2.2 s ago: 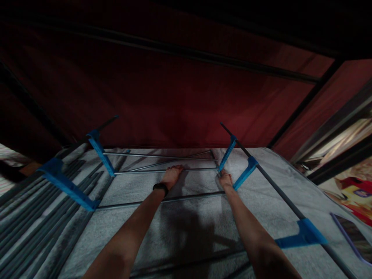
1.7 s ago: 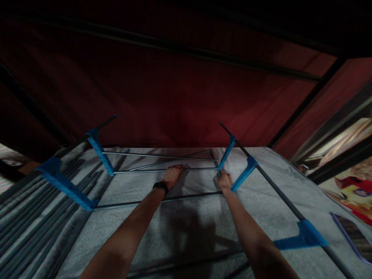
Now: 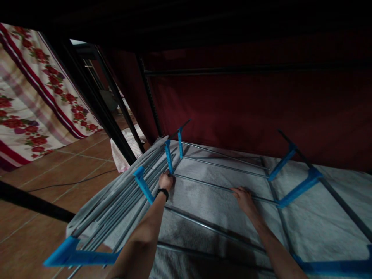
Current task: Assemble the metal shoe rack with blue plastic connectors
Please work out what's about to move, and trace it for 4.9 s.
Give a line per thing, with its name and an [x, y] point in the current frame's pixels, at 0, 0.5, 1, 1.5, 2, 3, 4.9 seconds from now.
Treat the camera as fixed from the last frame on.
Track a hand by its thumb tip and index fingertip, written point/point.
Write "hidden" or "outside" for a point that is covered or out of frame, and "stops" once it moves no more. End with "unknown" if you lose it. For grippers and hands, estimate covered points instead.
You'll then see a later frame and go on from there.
right hand: [236, 194]/[230, 191] [212, 188]/[210, 185] [213, 188]/[209, 187] [193, 182]/[191, 181] [178, 178]/[177, 176] [176, 175]/[174, 174] [285, 215]/[284, 203]

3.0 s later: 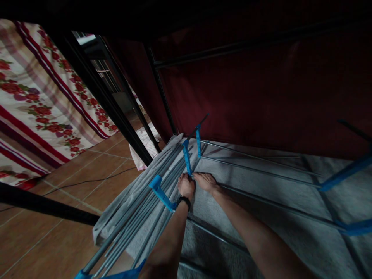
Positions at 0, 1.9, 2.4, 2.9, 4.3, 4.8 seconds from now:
metal shoe rack frame with blue connectors: [242, 206] [242, 200] [247, 203] [253, 205] [256, 215] [260, 217]
right hand: [195, 178]/[192, 176] [356, 242]/[348, 223] [355, 238]/[354, 222] [335, 260]/[342, 238] unknown

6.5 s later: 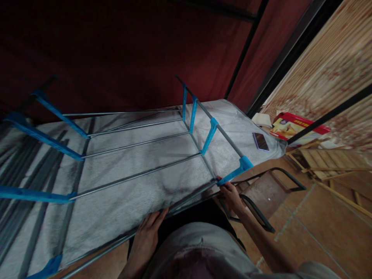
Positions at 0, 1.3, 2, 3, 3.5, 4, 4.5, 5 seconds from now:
gray metal rod: [157, 220] [157, 220] [174, 211] [177, 208] [169, 211] stops
left hand: [151, 227]/[168, 210] [152, 229]/[172, 208] [169, 224]/[174, 211] outside outside/[61, 269] outside/[57, 273] outside/[59, 276] outside/[59, 278]
right hand: [219, 185]/[215, 180] [222, 189]/[217, 179] [214, 204]/[209, 193] [194, 206]/[188, 208] [174, 217]/[161, 217] [157, 223]/[133, 233] [148, 232]/[133, 234] [148, 232]/[133, 234]

